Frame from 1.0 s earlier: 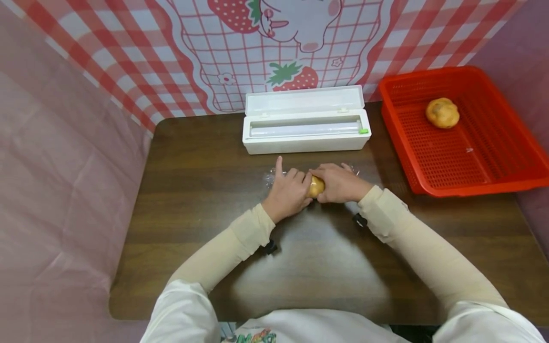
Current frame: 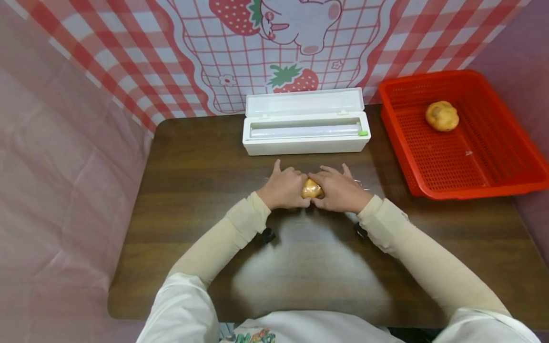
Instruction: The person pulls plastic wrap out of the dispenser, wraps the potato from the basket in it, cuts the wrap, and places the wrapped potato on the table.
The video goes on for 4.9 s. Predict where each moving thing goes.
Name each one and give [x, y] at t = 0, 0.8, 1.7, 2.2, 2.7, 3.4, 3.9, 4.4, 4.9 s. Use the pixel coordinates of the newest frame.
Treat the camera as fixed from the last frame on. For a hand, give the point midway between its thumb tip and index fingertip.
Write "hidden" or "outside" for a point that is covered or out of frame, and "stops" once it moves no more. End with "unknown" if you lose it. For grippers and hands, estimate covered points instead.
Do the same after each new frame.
yellow potato: [311, 189] [313, 189] [316, 194] [312, 192] [313, 191] [317, 187] [318, 187] [325, 177] [330, 172]
clear plastic wrap sheet: [311, 188] [313, 188] [316, 193] [312, 191] [313, 190] [317, 187] [318, 187] [325, 177] [330, 181]
left hand: [313, 190] [316, 183] [311, 197] [310, 194] [312, 193] [314, 189] [319, 186] [334, 180] [339, 176]
right hand: [315, 188] [319, 190] [317, 191] [317, 189] [319, 190] [320, 188] [319, 184] [322, 159] [333, 147]

